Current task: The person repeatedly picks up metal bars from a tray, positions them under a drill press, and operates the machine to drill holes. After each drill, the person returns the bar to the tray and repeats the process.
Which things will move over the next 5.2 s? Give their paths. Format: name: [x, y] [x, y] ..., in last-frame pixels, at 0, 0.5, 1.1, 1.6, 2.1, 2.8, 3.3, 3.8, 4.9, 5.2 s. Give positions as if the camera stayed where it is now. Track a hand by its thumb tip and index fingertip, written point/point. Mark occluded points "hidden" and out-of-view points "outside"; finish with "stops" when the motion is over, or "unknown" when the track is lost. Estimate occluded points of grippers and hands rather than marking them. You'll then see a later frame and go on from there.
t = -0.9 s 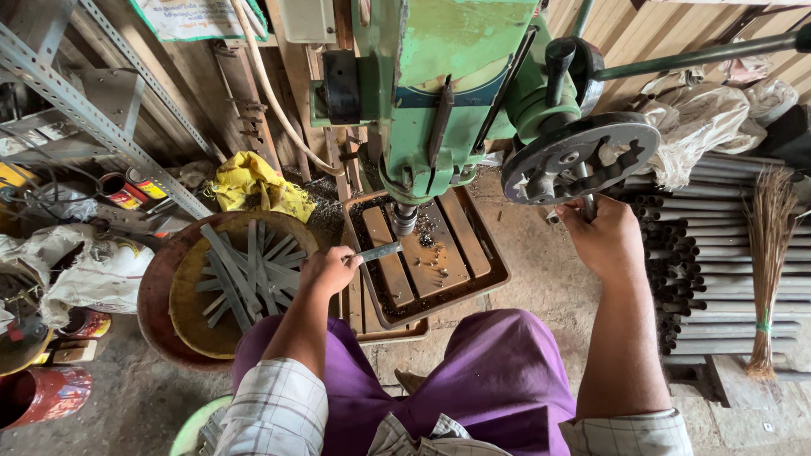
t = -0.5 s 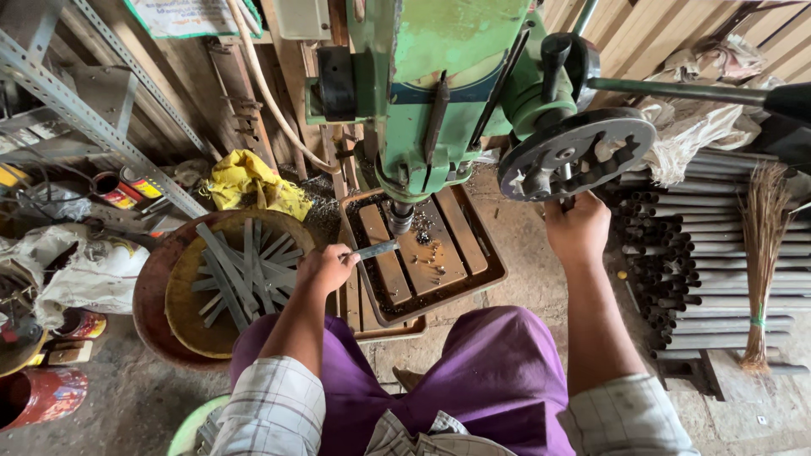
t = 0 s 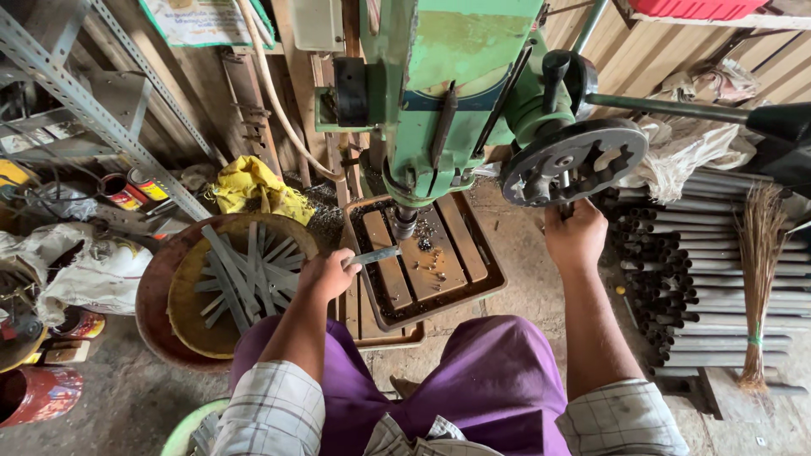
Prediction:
flat grey metal bar: [365, 258] [363, 259] [365, 258] [363, 259] [360, 257] [160, 363] hidden hidden hidden hidden
spoked drill press feed lever with black knobs: [587, 96] [586, 96] [589, 98] [590, 88] [583, 71] hidden hidden hidden [595, 79] [595, 79]
left hand: [360, 266]/[351, 262] [361, 267]/[346, 269] [360, 267]/[351, 267] [360, 267]/[353, 268] [358, 263]/[354, 260] [168, 381]/[153, 376] [159, 370]/[154, 367] [234, 301]/[226, 300] [360, 262]/[353, 263] [362, 258]/[356, 262]
right hand: [552, 201]/[560, 211] [548, 194]/[559, 208] [549, 197]/[559, 208] [539, 169]/[539, 174] [629, 199]/[645, 194] [258, 349]/[250, 332] [230, 340]/[228, 323] [243, 320]/[241, 310] [659, 231]/[652, 224] [627, 202]/[624, 197]

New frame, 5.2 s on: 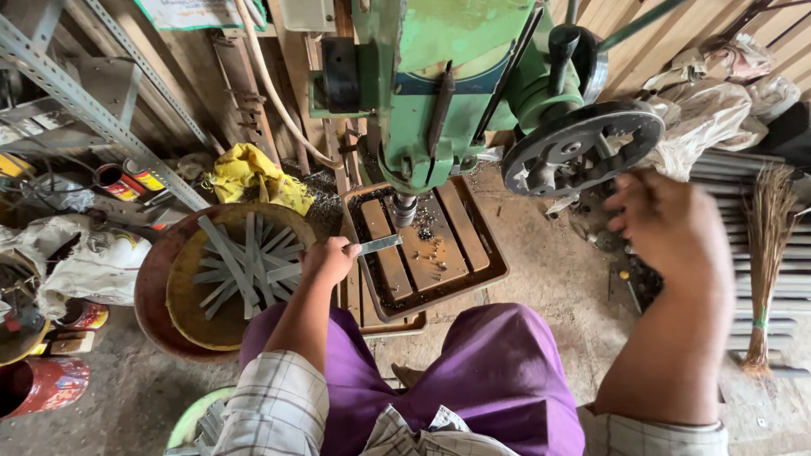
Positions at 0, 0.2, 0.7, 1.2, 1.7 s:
spoked drill press feed lever with black knobs: [596, 58] [598, 60] [600, 65] [604, 73] [601, 66]
right hand: [626, 186]/[624, 182] [589, 192]/[583, 204] [581, 191]/[576, 207] [569, 185]/[564, 200] [569, 180]/[568, 185]

